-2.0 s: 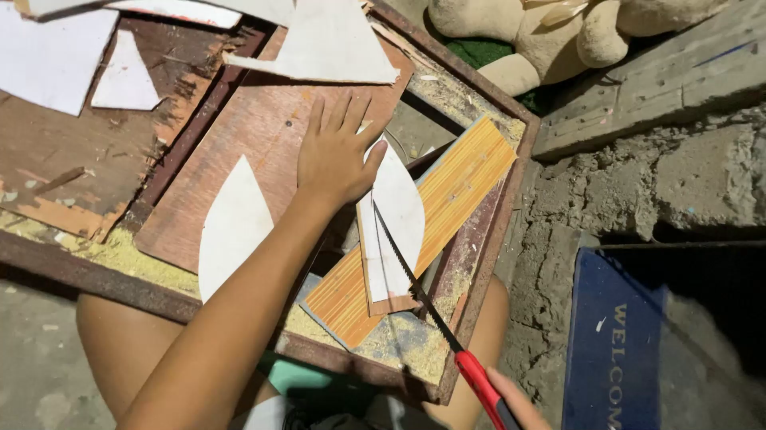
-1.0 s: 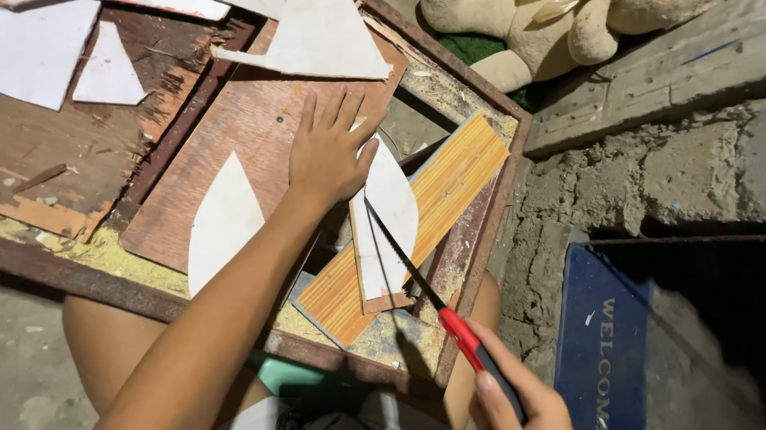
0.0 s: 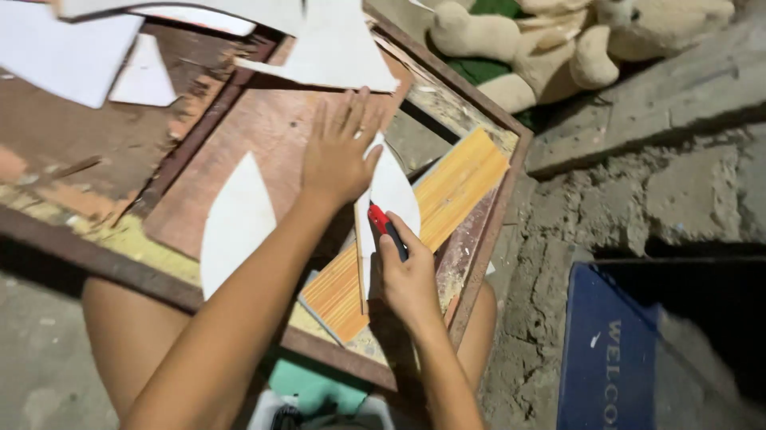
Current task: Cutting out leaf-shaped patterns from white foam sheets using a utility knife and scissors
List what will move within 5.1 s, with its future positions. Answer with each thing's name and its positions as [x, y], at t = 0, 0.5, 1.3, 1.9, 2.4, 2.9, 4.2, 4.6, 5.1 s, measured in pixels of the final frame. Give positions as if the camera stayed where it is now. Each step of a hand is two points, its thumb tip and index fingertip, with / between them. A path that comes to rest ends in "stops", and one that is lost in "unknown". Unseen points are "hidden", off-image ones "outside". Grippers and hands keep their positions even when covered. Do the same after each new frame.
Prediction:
hand saw with red and black handle: [377, 215] [371, 222] [467, 259] [563, 195] [738, 301] [451, 333] [421, 341] [414, 339] [425, 353]
white board with partly cut leaf outline: [391, 201] [385, 206] [474, 234] [541, 190] [388, 212] [399, 203] [394, 198] stops
left hand: [385, 147]/[383, 112] [380, 128]/[376, 100] [431, 307]/[422, 319] [478, 281]/[451, 292] [358, 240]/[352, 260] [370, 232]/[356, 247] [373, 151]/[375, 117] stops
right hand: [383, 220]/[384, 196] [375, 237]/[379, 216] [476, 309]/[474, 269] [578, 274]/[561, 248] [737, 353]/[712, 327] [459, 383]/[470, 337] [431, 391]/[431, 344] [421, 390]/[425, 345] [427, 416]/[437, 368]

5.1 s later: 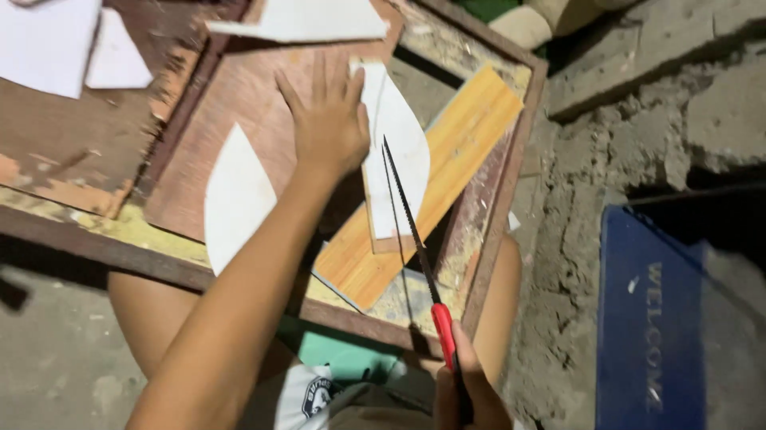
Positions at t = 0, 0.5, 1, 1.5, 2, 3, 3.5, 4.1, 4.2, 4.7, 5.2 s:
hand saw with red and black handle: [440, 314] [426, 302] [423, 299] [423, 295] [407, 261] [400, 229] [413, 291] [397, 245] [402, 245] [406, 245] [385, 216]
left hand: [364, 108]/[361, 71] [365, 107]/[361, 70] [365, 108]/[361, 69] [362, 107]/[364, 78] [362, 109]/[362, 78] [360, 114]/[363, 90] [362, 114]/[364, 92] [361, 107]/[362, 70] [364, 100]/[361, 60] [361, 99]/[360, 61] [364, 103]/[365, 66]
right hand: [448, 376]/[454, 327] [435, 351]/[434, 310] [436, 351]/[432, 305] [429, 347]/[436, 301] [416, 313]/[417, 263] [406, 266]/[415, 231] [417, 343]/[428, 293] [405, 287]/[404, 239] [408, 288]/[410, 241] [419, 298]/[420, 252] [390, 250]/[390, 211]

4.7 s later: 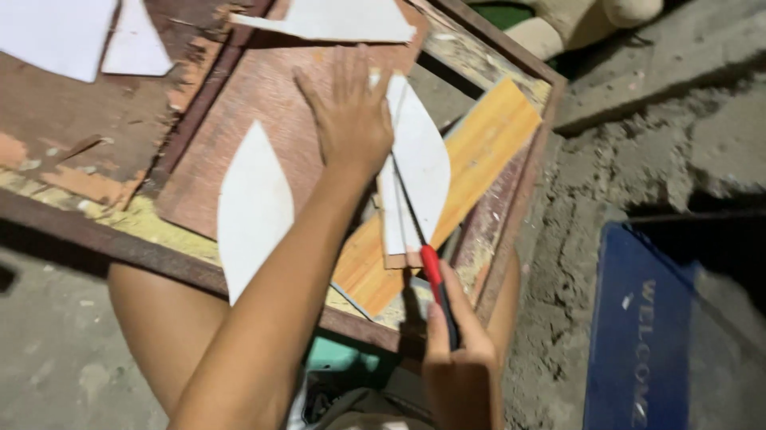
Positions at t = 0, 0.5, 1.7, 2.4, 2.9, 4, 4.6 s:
hand saw with red and black handle: [429, 256] [411, 225] [474, 295] [463, 300] [441, 317] [431, 271] [402, 194]
white board with partly cut leaf outline: [413, 170] [413, 167] [429, 192] [415, 198] [414, 198] [409, 181] [411, 166]
left hand: [387, 102]/[390, 63] [390, 106]/[394, 69] [403, 108]/[408, 78] [412, 111]/[411, 78] [407, 112]/[410, 81] [398, 97]/[398, 56] [398, 82]/[398, 41]
right hand: [440, 310]/[442, 263] [415, 260]/[415, 220] [485, 347]/[489, 300] [479, 356]/[478, 302] [438, 349]/[442, 307] [438, 310]/[441, 268] [406, 229]/[414, 197]

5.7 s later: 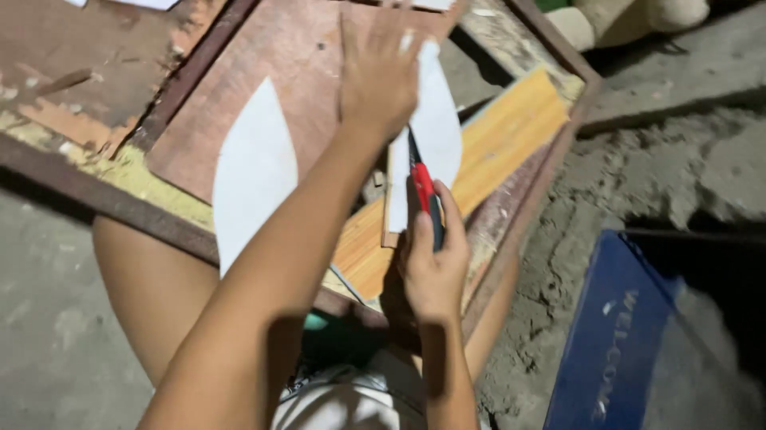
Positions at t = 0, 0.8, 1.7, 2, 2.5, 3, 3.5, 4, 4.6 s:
hand saw with red and black handle: [421, 176] [749, 416] [470, 300] [469, 307] [490, 304] [475, 253] [428, 174] [432, 189] [420, 158]
white board with partly cut leaf outline: [429, 141] [386, 208] [425, 134] [429, 136] [434, 136] [430, 138] [432, 126] [434, 157] [425, 150]
left hand: [421, 60]/[429, 29] [362, 250]/[364, 258] [406, 188]/[387, 152] [396, 174]/[393, 180] [407, 176]/[397, 176] [397, 175]/[394, 193] [398, 179]/[395, 189] [471, 79]/[486, 62] [455, 91]/[461, 81]
right hand: [426, 214]/[437, 184] outside [484, 361]/[487, 311] [477, 369]/[482, 319] [495, 363]/[503, 313] [490, 310]/[487, 255] [426, 203]/[434, 163] [434, 228]/[441, 184] [426, 187]/[431, 159]

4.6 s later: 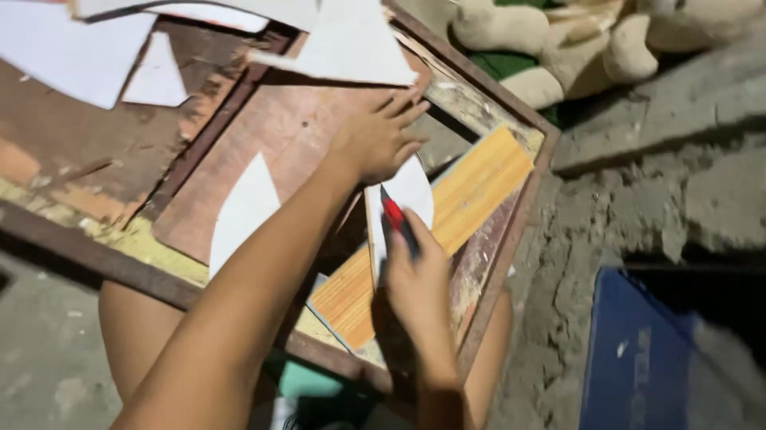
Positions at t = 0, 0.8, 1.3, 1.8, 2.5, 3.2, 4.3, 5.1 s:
hand saw with red and black handle: [391, 209] [387, 217] [508, 227] outside [447, 332] [436, 339] [425, 313] [420, 278]
white board with partly cut leaf outline: [403, 201] [411, 205] [517, 193] [408, 190] [404, 170] stops
left hand: [423, 148]/[430, 140] [417, 109]/[415, 72] [466, 270]/[441, 277] [376, 232]/[373, 255] [383, 208]/[368, 196] [380, 209]/[377, 224] [375, 197]/[378, 222] [376, 203]/[386, 224]
right hand: [397, 234]/[402, 209] [382, 253]/[393, 221] [497, 275]/[504, 243] outside [458, 383]/[464, 341] [447, 390]/[443, 340] [432, 368]/[439, 318] [423, 316]/[427, 269]

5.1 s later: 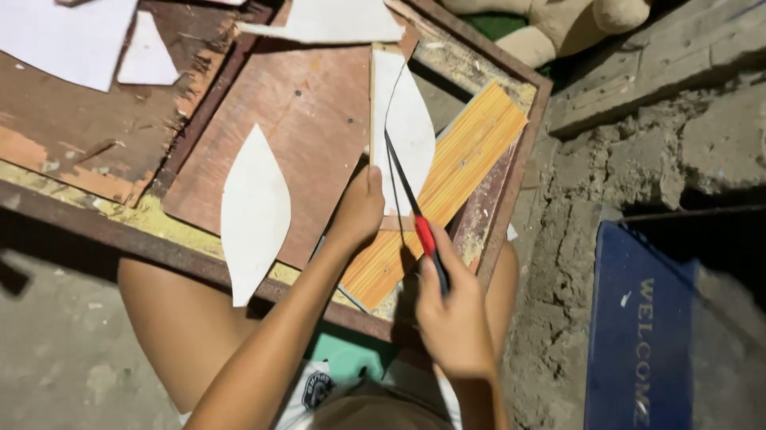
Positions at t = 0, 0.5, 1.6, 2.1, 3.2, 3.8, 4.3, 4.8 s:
hand saw with red and black handle: [423, 227] [393, 148] [398, 161] [397, 166] [749, 191] [586, 227] [464, 258] [480, 266]
white board with partly cut leaf outline: [402, 136] [404, 119] [409, 147] [409, 153] [506, 217] [407, 131] stops
left hand: [374, 165]/[386, 186] [374, 162]/[393, 172] [412, 76]/[419, 64] [423, 83]/[428, 70] [454, 252]/[449, 274] [393, 162]/[385, 174] [385, 154]/[384, 169] [383, 151]/[385, 172]
right hand: [428, 261]/[428, 218] [388, 163]/[394, 134] [399, 185]/[398, 154] [401, 191]/[400, 160] [742, 211]/[708, 230] [585, 272]/[602, 230] [478, 297]/[477, 258] [496, 313]/[494, 268]

